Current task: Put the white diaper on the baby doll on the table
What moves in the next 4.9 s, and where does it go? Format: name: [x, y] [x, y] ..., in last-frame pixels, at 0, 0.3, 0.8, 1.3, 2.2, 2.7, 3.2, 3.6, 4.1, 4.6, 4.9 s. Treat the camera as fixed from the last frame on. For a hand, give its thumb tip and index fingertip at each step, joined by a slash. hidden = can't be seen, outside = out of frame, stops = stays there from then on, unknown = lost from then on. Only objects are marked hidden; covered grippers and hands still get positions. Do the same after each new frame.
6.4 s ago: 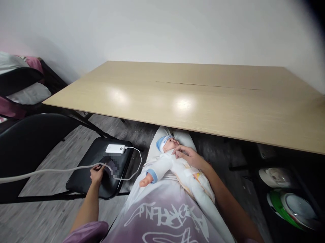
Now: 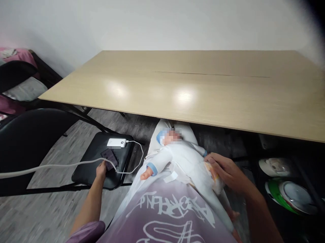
baby doll in white clothes: [187, 160] [187, 160] [187, 160] [187, 160] [189, 166] [188, 151] [180, 151] [180, 152] [181, 154] [177, 165] [195, 171]
white diaper: [214, 175] [227, 201] [225, 201] [225, 201] [224, 203] hidden hidden hidden hidden [199, 161] [199, 161]
right hand: [210, 159]/[205, 165] [226, 185]/[225, 197] [212, 183]/[220, 194] [212, 182]/[219, 193] [212, 185]/[214, 194] unknown

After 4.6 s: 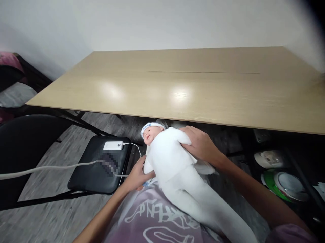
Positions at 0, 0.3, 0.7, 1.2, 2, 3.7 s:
baby doll in white clothes: [175, 165] [193, 171] [199, 129] [188, 98] [183, 66] [183, 62]
left hand: [155, 170]/[153, 160] [159, 157]/[154, 149] [170, 118]/[167, 109] [166, 92]/[159, 88] [162, 67]/[158, 60] [105, 166]/[103, 173]
right hand: [181, 141]/[177, 134] [209, 142]/[206, 129] [224, 118]/[226, 111] [211, 94]/[215, 95] [206, 68]/[208, 64] [201, 164]/[189, 165]

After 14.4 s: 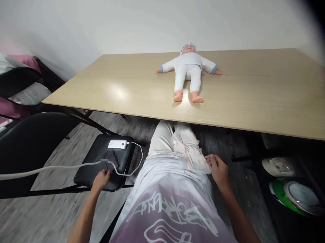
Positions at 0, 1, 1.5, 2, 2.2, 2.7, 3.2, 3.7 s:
baby doll in white clothes: [188, 65] [188, 65] [188, 65] [188, 65] [188, 65] [188, 65] [188, 55] [192, 51]
white diaper: [189, 148] [191, 150] [198, 129] [188, 126] [187, 123] [186, 119] [186, 117] [187, 91]
left hand: [112, 170]/[112, 175] [194, 147]/[186, 151] [193, 136]/[191, 133] [182, 135]/[179, 131] [176, 126]/[179, 124] [183, 96]/[201, 92] [203, 67]/[210, 63] [206, 45]/[211, 37]
right hand: [211, 156]/[206, 158] [197, 151]/[195, 155] [207, 142]/[204, 143] [201, 124]/[202, 115] [184, 115]/[181, 105] [182, 116]/[180, 105] [181, 110]/[178, 98] [182, 72]/[183, 73]

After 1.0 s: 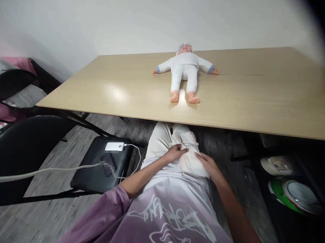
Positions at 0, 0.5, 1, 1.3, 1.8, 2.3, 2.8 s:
baby doll in white clothes: [185, 65] [185, 65] [185, 65] [185, 65] [185, 65] [183, 56] [187, 52]
white diaper: [189, 152] [194, 132] [185, 128] [183, 126] [182, 121] [182, 119] [183, 92]
left hand: [191, 149]/[184, 153] [188, 139]/[186, 136] [178, 138]/[175, 134] [172, 128]/[175, 127] [180, 97]/[197, 93] [198, 68]/[205, 64] [200, 46]/[206, 38]
right hand: [195, 153]/[193, 157] [203, 145]/[200, 146] [197, 127]/[198, 118] [180, 117]/[177, 107] [179, 117]/[176, 107] [177, 112]/[174, 100] [178, 73]/[179, 74]

